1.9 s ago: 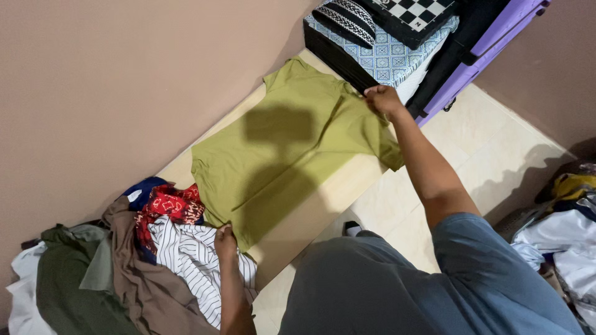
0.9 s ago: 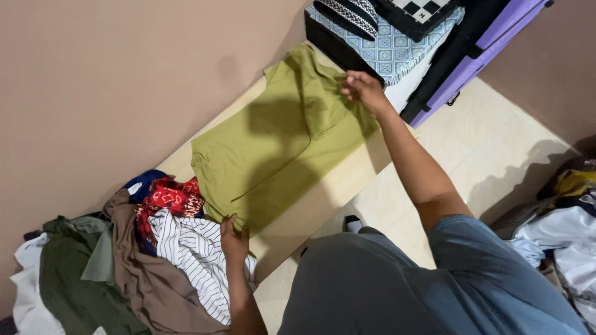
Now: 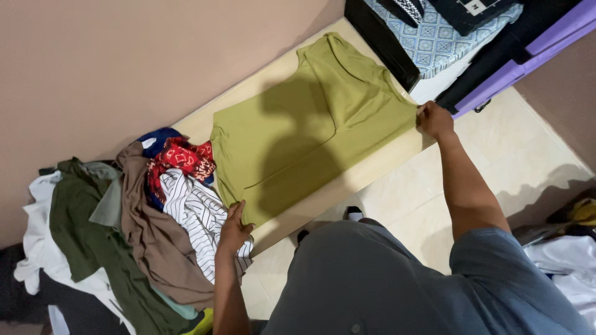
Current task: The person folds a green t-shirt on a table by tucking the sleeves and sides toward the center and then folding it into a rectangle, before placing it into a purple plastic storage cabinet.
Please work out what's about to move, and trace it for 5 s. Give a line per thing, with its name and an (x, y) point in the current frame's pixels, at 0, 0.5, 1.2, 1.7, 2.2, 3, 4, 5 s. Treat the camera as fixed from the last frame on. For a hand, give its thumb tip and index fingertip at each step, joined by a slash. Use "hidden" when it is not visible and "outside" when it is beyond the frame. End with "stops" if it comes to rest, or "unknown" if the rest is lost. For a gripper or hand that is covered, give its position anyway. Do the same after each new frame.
olive green t-shirt: (305, 130) (305, 140) (305, 141) (303, 141) (301, 143) (302, 143) stops
left hand: (252, 227)/(243, 201) (259, 228)/(252, 205) (246, 229)/(238, 201) (250, 231)/(240, 200) (247, 234)/(238, 201) (246, 233)/(236, 198) (302, 201)/(289, 180) (285, 214)/(265, 193)
right hand: (418, 110)/(420, 109) (413, 123)/(417, 126) (417, 122)/(421, 124) (395, 126)/(400, 115) (327, 126)/(331, 125) (405, 111)/(409, 114) (350, 151)/(351, 135) (361, 159)/(371, 135)

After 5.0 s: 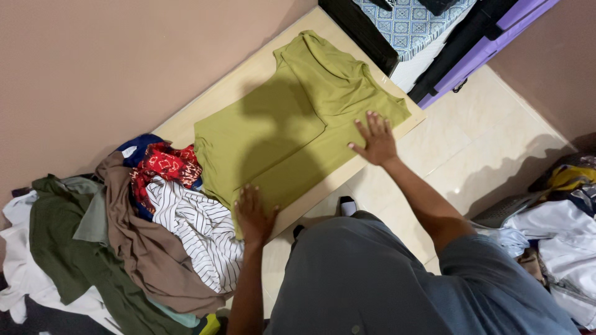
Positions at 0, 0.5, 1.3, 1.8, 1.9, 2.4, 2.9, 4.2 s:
olive green t-shirt: (292, 130) (291, 132) (288, 132) (291, 134) (294, 131) (299, 118) (303, 118) (279, 132)
left hand: (278, 207)/(256, 187) (273, 207)/(247, 191) (274, 205)/(242, 193) (291, 188)/(265, 169) (297, 172)/(274, 153) (323, 64)/(312, 42) (312, 40)/(304, 32) (282, 185)/(281, 167)
right hand: (350, 145)/(359, 120) (371, 125)/(389, 101) (361, 117)/(387, 94) (355, 128)/(364, 111) (361, 121)/(354, 118) (377, 104)/(341, 123) (378, 106)/(339, 126) (388, 107)/(382, 108)

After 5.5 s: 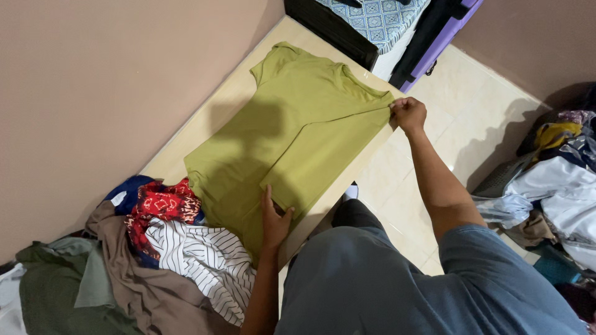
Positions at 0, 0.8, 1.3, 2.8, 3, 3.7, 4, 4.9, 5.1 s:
olive green t-shirt: (281, 147) (284, 150) (286, 145) (295, 144) (297, 141) (299, 138) (297, 138) (293, 133) (293, 130)
left hand: (293, 208)/(268, 184) (305, 198)/(278, 180) (294, 197)/(265, 184) (227, 198)/(196, 200) (220, 199)/(208, 198) (220, 194)/(213, 198) (217, 189)/(212, 192) (244, 188)/(212, 187) (251, 195)/(219, 196)
right hand: (395, 105)/(396, 106) (338, 140)/(337, 130) (326, 151)/(323, 124) (330, 146)/(327, 121) (330, 146)/(327, 120) (330, 143)/(327, 117) (330, 141)/(326, 114) (325, 128)/(323, 103) (319, 120)/(318, 96)

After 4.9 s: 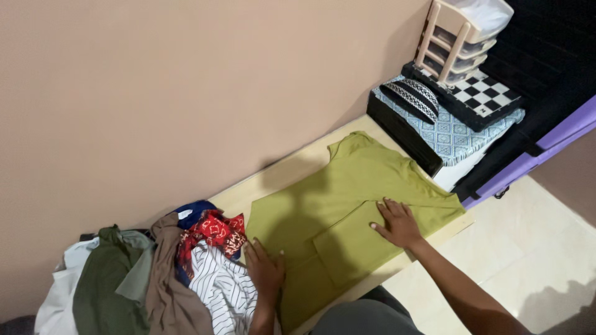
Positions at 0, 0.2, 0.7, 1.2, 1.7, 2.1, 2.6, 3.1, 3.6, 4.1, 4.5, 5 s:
olive green t-shirt: (343, 220) (343, 217) (347, 208) (348, 213) (355, 212) (357, 217) (355, 219) (353, 204) (349, 205) (348, 203) (348, 203) (354, 203)
left hand: (280, 253)/(253, 241) (282, 261)/(254, 251) (280, 254)/(265, 251) (263, 261)/(252, 259) (282, 270)/(269, 256) (309, 278)/(288, 267) (296, 302)/(281, 305) (293, 315)/(282, 310) (291, 307)/(277, 302) (279, 286)/(274, 287) (273, 299)/(264, 294) (296, 295)/(273, 281)
right hand: (374, 226)/(379, 202) (371, 216)/(376, 195) (371, 201)/(374, 182) (374, 204)/(374, 184) (376, 203)/(374, 182) (377, 207)/(374, 185) (365, 210)/(363, 188) (263, 246)/(253, 226) (260, 241)/(253, 221) (268, 250)/(261, 232) (267, 251)/(259, 233) (260, 244)/(255, 222)

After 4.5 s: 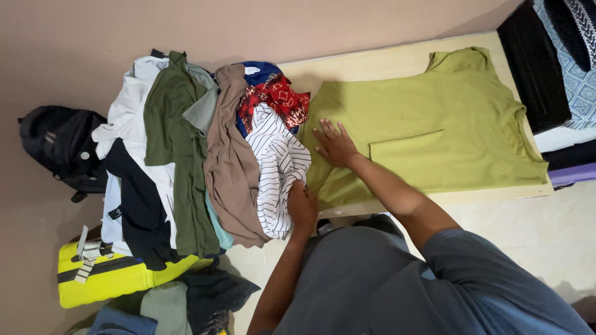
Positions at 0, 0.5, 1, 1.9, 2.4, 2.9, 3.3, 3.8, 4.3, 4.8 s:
olive green t-shirt: (424, 130) (430, 133) (424, 130) (417, 139) (408, 155) (421, 150) (429, 138) (436, 141) (429, 147) (444, 128)
left hand: (311, 192)/(304, 185) (333, 197)/(316, 177) (343, 191)/(331, 169) (338, 174)/(326, 152) (344, 155)/(333, 134) (358, 129)/(348, 110) (359, 84)/(360, 73) (361, 89)/(358, 88) (361, 93)/(358, 92) (359, 94)/(356, 93)
right hand: (317, 149)/(315, 129) (312, 140)/(314, 118) (312, 120)/(317, 98) (392, 136)/(404, 117) (458, 164)/(479, 147) (496, 146)/(516, 130) (501, 64)/(520, 48) (498, 59)/(488, 76) (474, 84)/(475, 88) (532, 30)/(534, 22)

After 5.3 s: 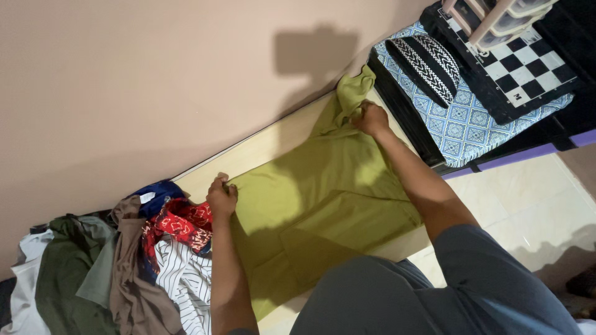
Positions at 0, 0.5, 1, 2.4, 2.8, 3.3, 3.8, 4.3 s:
olive green t-shirt: (317, 203) (319, 214) (330, 238) (334, 243) (332, 242) (336, 237) stops
left hand: (232, 185)/(225, 179) (211, 210)/(209, 208) (249, 260)/(249, 255) (245, 257)/(235, 243) (244, 259)/(235, 241) (238, 258)/(227, 239) (241, 267)/(228, 245) (240, 266)/(227, 244)
right hand: (351, 119)/(360, 108) (373, 113)/(368, 109) (410, 182)/(413, 172) (473, 274)/(465, 269) (434, 218)/(438, 219) (411, 153)/(413, 149) (404, 156)/(411, 162) (413, 154)/(409, 149)

